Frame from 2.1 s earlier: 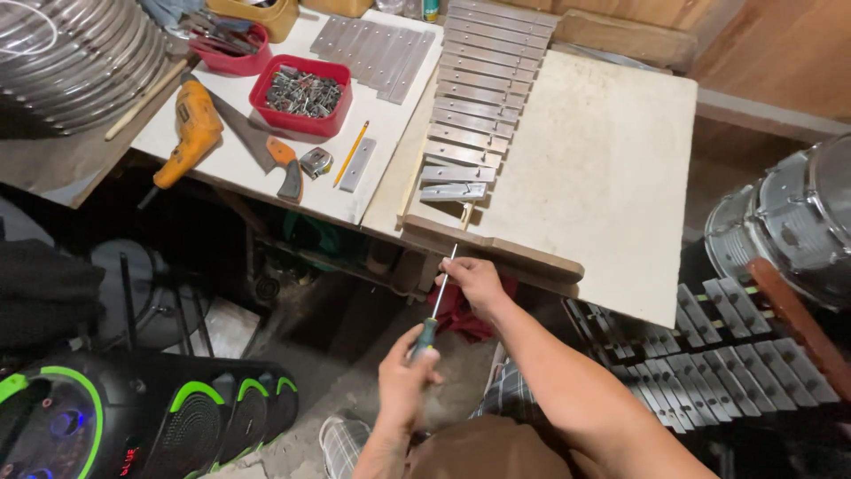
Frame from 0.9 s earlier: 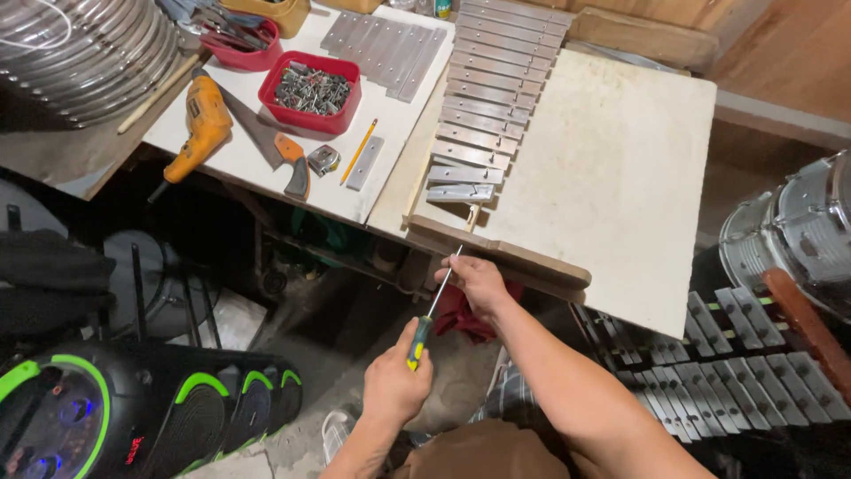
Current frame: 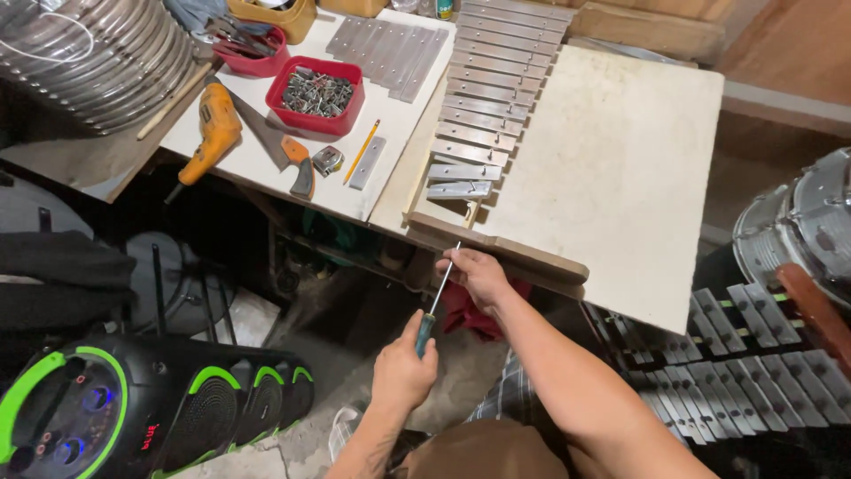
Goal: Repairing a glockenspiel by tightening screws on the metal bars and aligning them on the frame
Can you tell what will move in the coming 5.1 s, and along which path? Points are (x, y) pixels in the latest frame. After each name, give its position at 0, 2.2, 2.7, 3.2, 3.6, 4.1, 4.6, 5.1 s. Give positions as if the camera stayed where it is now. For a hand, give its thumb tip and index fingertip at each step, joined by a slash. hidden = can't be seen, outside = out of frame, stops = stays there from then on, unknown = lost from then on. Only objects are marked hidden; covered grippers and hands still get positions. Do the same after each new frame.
green and yellow screwdriver: (433, 309) (313, 69) stops
short metal bar with two holes: (367, 162) (367, 162) (367, 162) (367, 162) (367, 162) (371, 158) (409, 174) (457, 206)
left hand: (432, 344)/(420, 311) (297, 371)/(305, 362) unknown
right hand: (453, 252)/(445, 255) (541, 411)/(545, 416) (454, 406)/(470, 400) (505, 368)/(510, 378) (513, 286)/(538, 302) (489, 287)/(489, 304) (491, 209)/(496, 221) (483, 200)/(491, 193)

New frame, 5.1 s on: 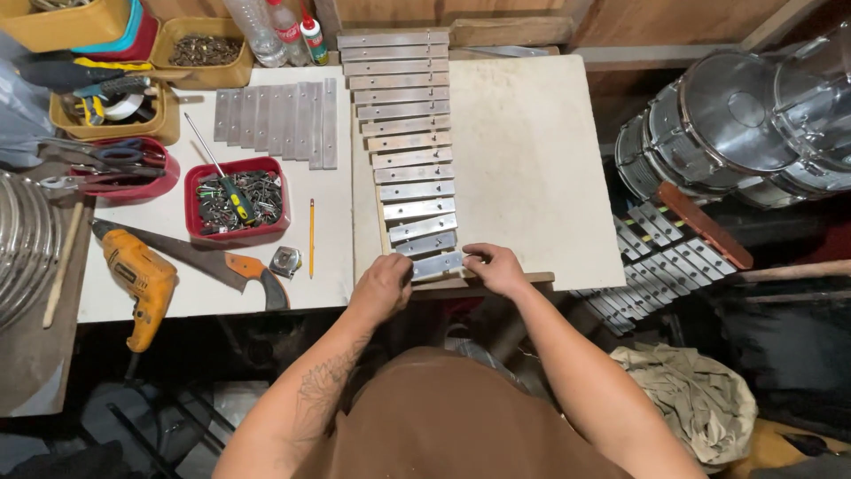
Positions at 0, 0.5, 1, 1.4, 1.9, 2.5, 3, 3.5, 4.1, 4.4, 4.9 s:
thin pale wooden rail: (382, 226) (382, 226) (382, 226) (382, 226) (382, 226) (382, 226) (382, 226) (384, 245) stops
left hand: (406, 286)/(408, 272) (405, 281)/(408, 268) (397, 274)/(394, 259) (306, 428)/(310, 428) (345, 396)/(331, 399) (365, 371)/(359, 373) (375, 315)/(369, 310) (406, 297)/(380, 279) (399, 292)/(385, 283) (402, 298)/(385, 283) (415, 290)/(386, 282)
right hand: (464, 262)/(465, 249) (466, 264)/(464, 251) (481, 256)/(482, 246) (530, 361)/(543, 382) (553, 372)/(548, 382) (470, 225)/(473, 224) (455, 207)/(453, 219) (455, 210)/(453, 219) stops

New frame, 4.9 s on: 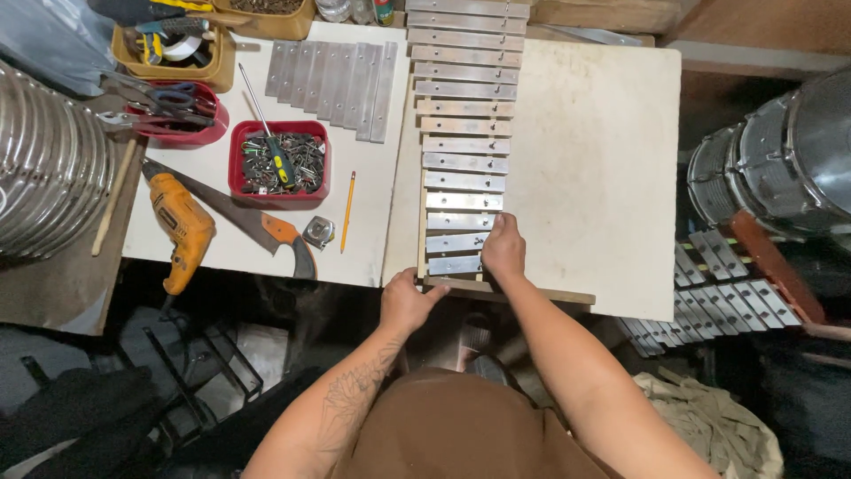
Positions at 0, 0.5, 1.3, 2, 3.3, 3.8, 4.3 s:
left hand: (444, 288)/(416, 272) (435, 276)/(415, 274) (432, 277)/(420, 280) (433, 272)/(421, 278) (438, 286)/(416, 281) (441, 273)/(422, 282) (438, 275)/(423, 280)

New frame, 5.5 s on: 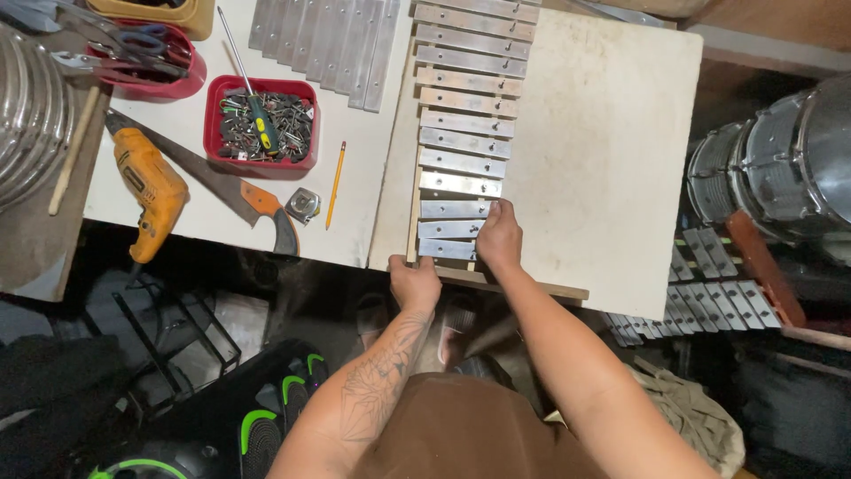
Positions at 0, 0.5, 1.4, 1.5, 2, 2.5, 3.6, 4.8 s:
thin pale wooden rail: (415, 210) (422, 203) (429, 196) (429, 196) (429, 196) hidden hidden hidden
left hand: (423, 259)/(412, 261) (428, 264)/(417, 262) (412, 278)/(414, 257) (414, 277)/(415, 258) (418, 278)/(421, 260) (420, 282)/(417, 257) (416, 238)/(418, 219) (477, 232)/(472, 229)
right hand: (495, 203)/(492, 202) (495, 204)/(492, 204) (484, 287)/(483, 271) (483, 289)/(481, 270) (483, 287)/(480, 270) (484, 286)/(486, 271) (496, 246)/(493, 228) (477, 232)/(477, 222)

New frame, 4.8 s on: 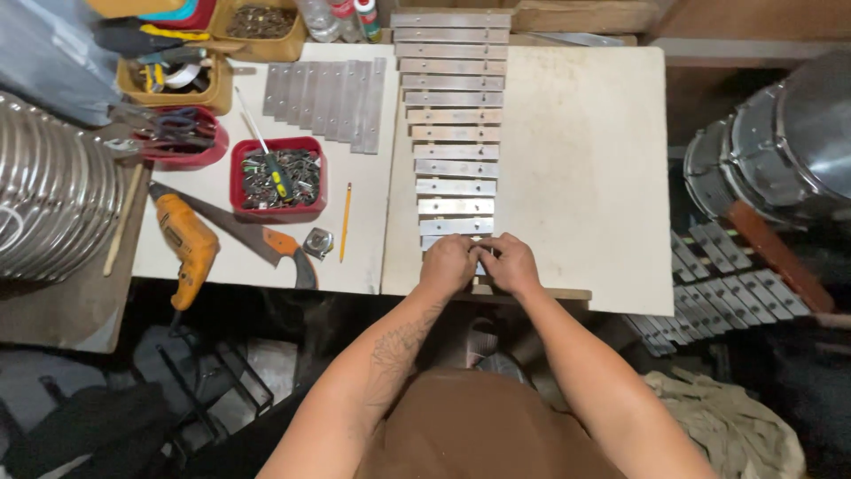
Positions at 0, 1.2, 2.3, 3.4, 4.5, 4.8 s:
green and yellow screwdriver: hidden (275, 173) (443, 254) (442, 247) (449, 243) (452, 248)
left hand: (478, 250)/(474, 247) (268, 165)/(264, 160) (433, 273)/(436, 266) (443, 261)/(444, 241) (447, 260)/(445, 236) (447, 266)/(444, 247)

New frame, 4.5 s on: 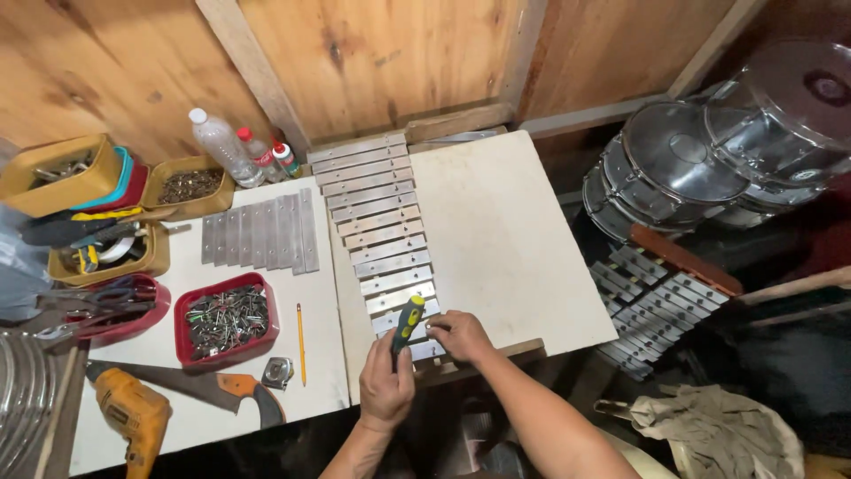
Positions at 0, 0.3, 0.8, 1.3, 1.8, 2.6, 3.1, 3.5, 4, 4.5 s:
green and yellow screwdriver: (402, 335) (408, 338) (401, 348) (362, 345) (394, 329) (416, 319) hidden hidden hidden hidden
left hand: (403, 352)/(396, 329) (408, 357)/(402, 339) (402, 360)/(396, 344) (383, 346)/(360, 325) (411, 326)/(390, 312) (434, 316)/(406, 290) (440, 321)/(427, 317) (433, 324)/(429, 322) (425, 330)/(426, 330) (431, 314)/(435, 320)
right hand: (426, 330)/(427, 323) (428, 329)/(426, 322) (428, 330)/(428, 322) (427, 328)/(425, 318) (430, 331)/(424, 323) (431, 332)/(428, 328) (445, 334)/(445, 337) (442, 337)/(444, 336) stops

